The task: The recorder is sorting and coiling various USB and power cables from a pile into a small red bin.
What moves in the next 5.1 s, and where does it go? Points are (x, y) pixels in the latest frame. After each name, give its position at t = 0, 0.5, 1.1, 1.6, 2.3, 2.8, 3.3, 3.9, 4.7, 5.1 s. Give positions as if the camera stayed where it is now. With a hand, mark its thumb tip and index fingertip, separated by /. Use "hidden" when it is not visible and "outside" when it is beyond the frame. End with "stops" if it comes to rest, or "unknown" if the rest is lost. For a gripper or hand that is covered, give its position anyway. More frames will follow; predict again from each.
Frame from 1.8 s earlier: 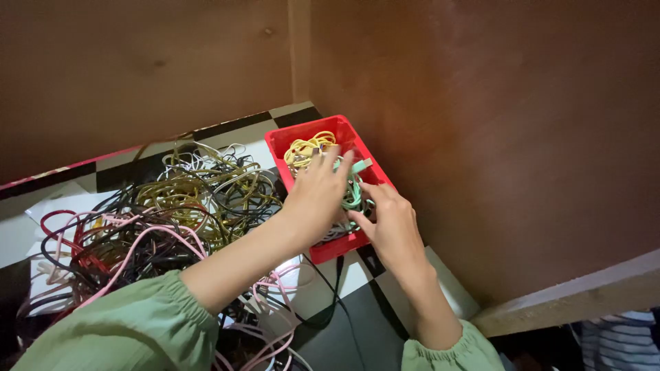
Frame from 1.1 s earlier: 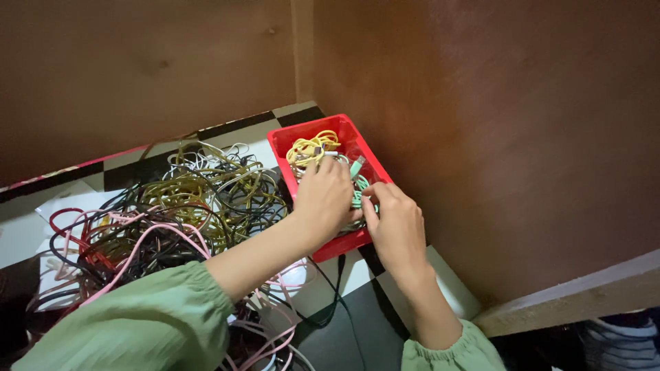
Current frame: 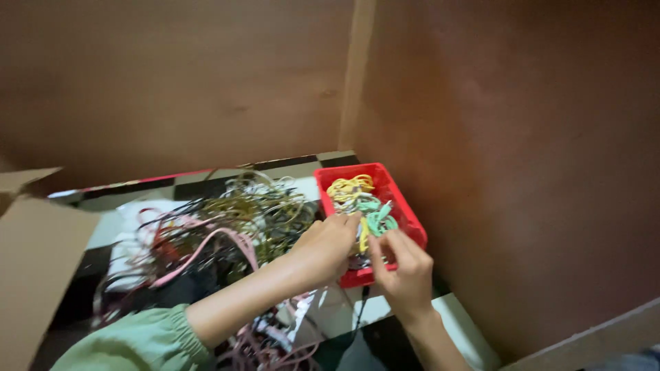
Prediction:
pink USB cable: (217, 239) (217, 239) (210, 264) (259, 258) (257, 277) (188, 251) (181, 239) (99, 234) (124, 296) (95, 331)
left hand: (340, 253)/(356, 214) (197, 304)/(194, 298) (153, 324)/(150, 320) (193, 362)/(131, 315) outside outside/(17, 357) outside/(7, 300) outside (29, 361)/(96, 359) outside
right hand: (371, 239)/(381, 246) (231, 350)/(229, 333) (217, 346)/(225, 325) (174, 257)/(167, 243) (177, 286)/(144, 277) (247, 247)/(222, 247) (273, 236)/(269, 236) (206, 238)/(231, 225) (61, 339)/(39, 340) outside

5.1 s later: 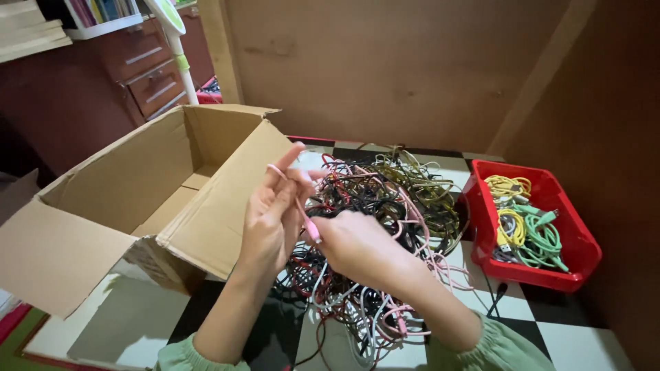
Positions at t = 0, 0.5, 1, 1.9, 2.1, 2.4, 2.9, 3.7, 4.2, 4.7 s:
pink USB cable: (306, 214) (331, 213) (341, 205) (367, 237) (376, 220) (334, 170) (329, 202) (333, 224) (316, 208) (291, 205)
left hand: (287, 177)/(296, 143) (322, 219)/(350, 182) (344, 218)/(367, 233) (338, 224)/(377, 214) (352, 241)/(362, 236) (220, 187)/(255, 187) (298, 208)/(337, 216) (317, 206)/(349, 224) (315, 213)/(337, 237) (301, 198)/(306, 159)
right hand: (319, 241)/(320, 238) (331, 244)/(344, 236) (346, 188)/(339, 183) (365, 245)/(377, 229) (401, 213)/(407, 211) (376, 186)/(376, 178) (344, 178)/(337, 177) (333, 210)/(349, 205) (328, 188)/(338, 199) (328, 237)/(355, 241)

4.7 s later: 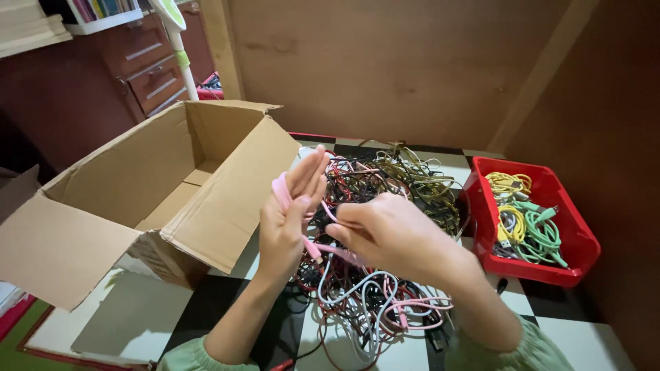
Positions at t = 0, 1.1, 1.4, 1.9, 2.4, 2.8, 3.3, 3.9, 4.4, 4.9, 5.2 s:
pink USB cable: (294, 201) (288, 208) (316, 211) (327, 226) (314, 217) (348, 209) (318, 205) (322, 195) (321, 193) (325, 198) (332, 186)
left hand: (303, 194)/(308, 155) (306, 185)/(323, 155) (328, 205)/(354, 177) (339, 226)/(324, 255) (344, 219)/(349, 229) (331, 213)/(338, 212) (298, 189)/(317, 194) (314, 194)/(320, 191) (319, 191)/(320, 187) (316, 194)/(322, 191) (319, 195)/(324, 173)
right hand: (331, 232)/(358, 237) (339, 248)/(336, 237) (338, 262)/(337, 265) (344, 221)/(330, 211) (330, 220)/(331, 212) (360, 198)/(358, 202) (350, 201)/(338, 187) (337, 189)/(330, 178) (339, 188)/(332, 180) (343, 188)/(339, 181) (346, 177)/(343, 174)

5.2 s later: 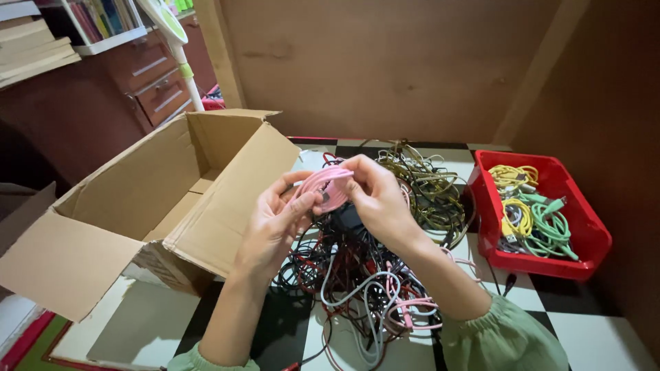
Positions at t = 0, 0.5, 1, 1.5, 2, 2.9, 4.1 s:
pink USB cable: (325, 189) (322, 197) (311, 203) (317, 206) (334, 215) (342, 205) (293, 183)
left hand: (311, 199)/(316, 177) (319, 197)/(326, 186) (308, 187)/(314, 195) (305, 189)/(320, 197) (332, 207)/(327, 205) (339, 217)/(343, 205) (278, 195)/(290, 186)
right hand: (339, 179)/(335, 177) (333, 203)/(323, 181) (336, 202)/(343, 195) (350, 197)/(348, 194) (343, 210)/(340, 211) (346, 199)/(358, 187) (326, 189)/(313, 195)

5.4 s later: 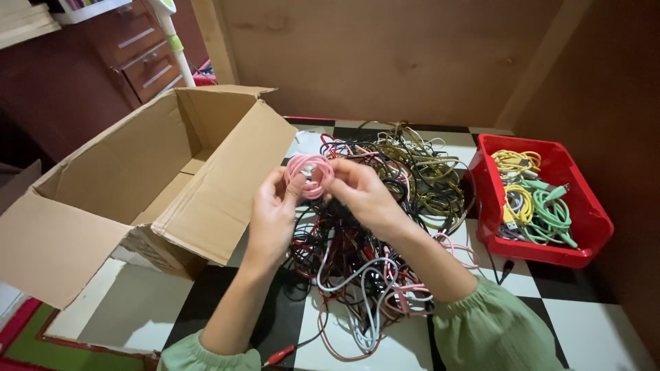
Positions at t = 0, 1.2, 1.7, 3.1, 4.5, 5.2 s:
pink USB cable: (309, 176) (329, 181) (381, 165) (520, 176) (523, 170) (521, 194)
left hand: (301, 174)/(307, 176) (315, 185)/(314, 170) (356, 174)/(362, 162) (508, 183)/(522, 162) (525, 177)/(525, 157) (412, 152)/(406, 142)
right hand: (323, 180)/(313, 179) (336, 199)/(324, 153) (399, 165)/(384, 140) (543, 158)/(533, 150) (544, 140)/(539, 139) (423, 162)/(429, 154)

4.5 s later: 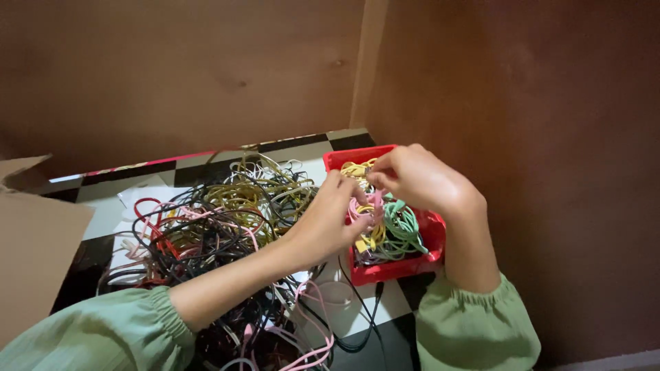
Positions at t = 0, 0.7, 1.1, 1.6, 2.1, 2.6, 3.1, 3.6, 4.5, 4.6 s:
pink USB cable: (366, 208) (369, 237) stops
pink USB cable: (315, 335) (315, 335) (315, 335) (315, 335) (289, 304) (263, 178) (215, 301) (181, 176) (143, 295) (160, 326)
left hand: (367, 221)/(361, 199) (235, 235)/(224, 226) (73, 353)/(46, 344) outside outside outside outside outside outside outside
right hand: (374, 177)/(371, 173) (228, 276)/(237, 258) outside/(126, 340) outside (286, 368)/(255, 366) (258, 208)/(259, 224) outside (246, 248)/(252, 256) outside outside

